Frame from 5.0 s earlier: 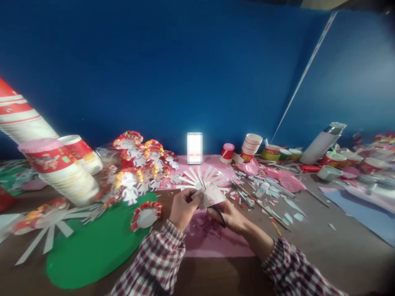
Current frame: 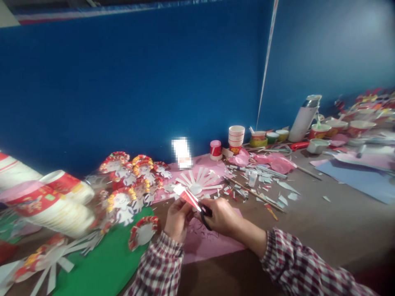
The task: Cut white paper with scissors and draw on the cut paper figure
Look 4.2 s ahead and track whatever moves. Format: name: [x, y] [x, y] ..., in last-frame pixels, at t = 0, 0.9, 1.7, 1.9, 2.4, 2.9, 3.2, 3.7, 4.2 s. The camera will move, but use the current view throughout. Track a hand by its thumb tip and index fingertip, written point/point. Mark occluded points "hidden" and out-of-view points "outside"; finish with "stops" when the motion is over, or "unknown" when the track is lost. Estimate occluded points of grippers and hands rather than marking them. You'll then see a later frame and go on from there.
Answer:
white paper cup piece with red-printed back: [186, 197] [197, 194] [201, 194] [200, 196] [193, 202] [190, 200] [181, 200] [176, 197] [172, 195]
black-handled scissors: [202, 210] [210, 191] [214, 190] [212, 191] [214, 188] [208, 193] [204, 195] [199, 208] [199, 213]
left hand: [195, 201]/[192, 200] [193, 199]/[192, 198] [199, 202]/[199, 198] [195, 201]/[195, 197] [187, 198]/[188, 197] [190, 196]/[191, 194] [184, 195]/[184, 192] unknown
right hand: [200, 213]/[204, 214] [202, 196]/[204, 193] [205, 194]/[207, 192] [203, 196]/[206, 195] [206, 193]/[206, 188] [200, 202]/[202, 195] [199, 202]/[199, 199] [196, 220]/[196, 216] [196, 224]/[197, 224]

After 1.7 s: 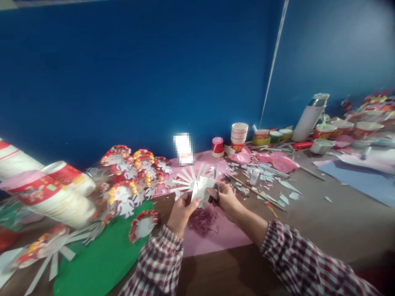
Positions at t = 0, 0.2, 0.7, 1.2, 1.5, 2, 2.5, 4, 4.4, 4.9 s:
white paper cup piece with red-printed back: [202, 190] [201, 192] [194, 197] [191, 195] [182, 195] [177, 192] [173, 190] [180, 192] [183, 192] [186, 193]
black-handled scissors: [215, 186] [214, 187] [216, 185] [210, 189] [206, 191] [200, 204] [200, 209] [200, 205] stops
left hand: [200, 197]/[201, 194] [197, 196]/[196, 193] [188, 193]/[189, 192] [191, 192]/[193, 189] [185, 190]/[185, 187] unknown
right hand: [207, 190]/[208, 188] [205, 192]/[207, 190] [207, 189]/[207, 184] [201, 198]/[204, 191] [200, 197]/[200, 194] [196, 215]/[197, 212] [197, 219]/[198, 219] [198, 213]/[199, 216] [197, 212]/[195, 212] [198, 212]/[199, 213]

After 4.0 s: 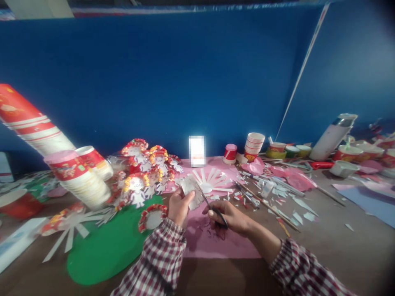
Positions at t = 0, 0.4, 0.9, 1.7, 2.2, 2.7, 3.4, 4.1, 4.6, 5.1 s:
white paper cup piece with red-printed back: [192, 191] [195, 192] [197, 193] [198, 193] [198, 194] [198, 194] [204, 199] [200, 196] [186, 189] [184, 188]
black-handled scissors: [210, 207] [211, 206] [211, 205] [212, 204] [213, 203] [213, 204] [222, 193] [220, 193] [211, 212] [211, 211]
left hand: [195, 190]/[193, 184] [197, 192]/[196, 186] [201, 194]/[200, 187] [199, 193]/[199, 187] [201, 193]/[201, 190] [201, 194]/[200, 191] [208, 200]/[206, 193] [204, 195]/[203, 193] [189, 188]/[188, 187] [188, 186]/[187, 185]
right hand: [209, 214]/[208, 218] [208, 213]/[205, 213] [210, 214]/[209, 215] [210, 212]/[211, 214] [211, 212]/[212, 215] [211, 213]/[212, 216] [215, 200]/[215, 193] [214, 200]/[213, 195] [209, 218]/[208, 221] [209, 218]/[209, 221]

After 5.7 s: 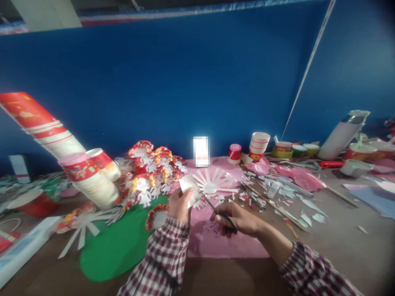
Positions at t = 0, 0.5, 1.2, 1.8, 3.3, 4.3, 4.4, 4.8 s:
white paper cup piece with red-printed back: [191, 189] [192, 190] [197, 193] [199, 195] [202, 196] [209, 199] [208, 199] [200, 197]
black-handled scissors: [217, 212] [216, 212] [216, 209] [216, 208] [217, 208] [225, 195] [225, 195] [221, 199]
right hand: [215, 219]/[213, 222] [216, 219]/[214, 223] [215, 218]/[213, 220] [215, 215]/[211, 216] [216, 215]/[211, 214] [220, 205]/[218, 194] [220, 205]/[218, 194] [216, 204]/[214, 201]

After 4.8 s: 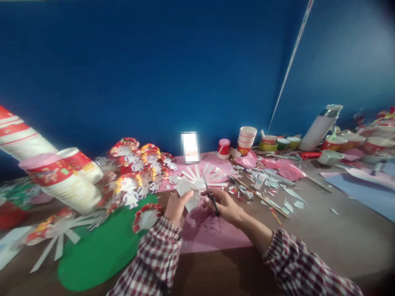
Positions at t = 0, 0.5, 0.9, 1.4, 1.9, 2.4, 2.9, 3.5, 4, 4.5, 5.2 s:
white paper cup piece with red-printed back: [189, 193] [185, 193] [185, 194] [181, 192] [183, 193] [187, 195] hidden hidden [202, 193] [203, 192] [207, 190]
black-handled scissors: [209, 194] [203, 204] [204, 202] [204, 206] [204, 203] [204, 201] [205, 201] [211, 200] [212, 199] [212, 200] [216, 204]
left hand: [195, 190]/[194, 188] [191, 188]/[191, 187] [190, 187]/[191, 186] [189, 199]/[184, 188] [186, 185]/[187, 183] [189, 187]/[189, 185] unknown
right hand: [204, 200]/[203, 197] [200, 214]/[197, 208] [201, 210]/[197, 207] [199, 217]/[196, 210] [200, 213]/[197, 208] [200, 212]/[199, 207] [200, 209]/[199, 206] [205, 210]/[210, 209] [206, 209]/[210, 207] [205, 208]/[209, 207] [206, 205]/[210, 208]

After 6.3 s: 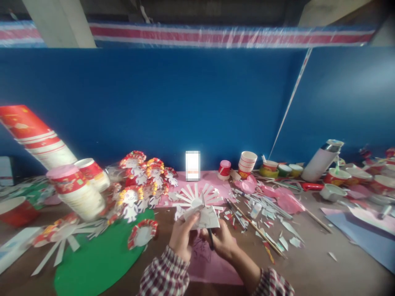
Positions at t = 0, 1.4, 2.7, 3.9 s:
white paper cup piece with red-printed back: [203, 217] [203, 218] [198, 217] [194, 216]
black-handled scissors: [210, 234] [210, 234] [209, 232] [209, 216]
right hand: [200, 233]/[201, 231] [200, 232]/[205, 233] [199, 231]/[201, 228] [200, 225]/[203, 214]

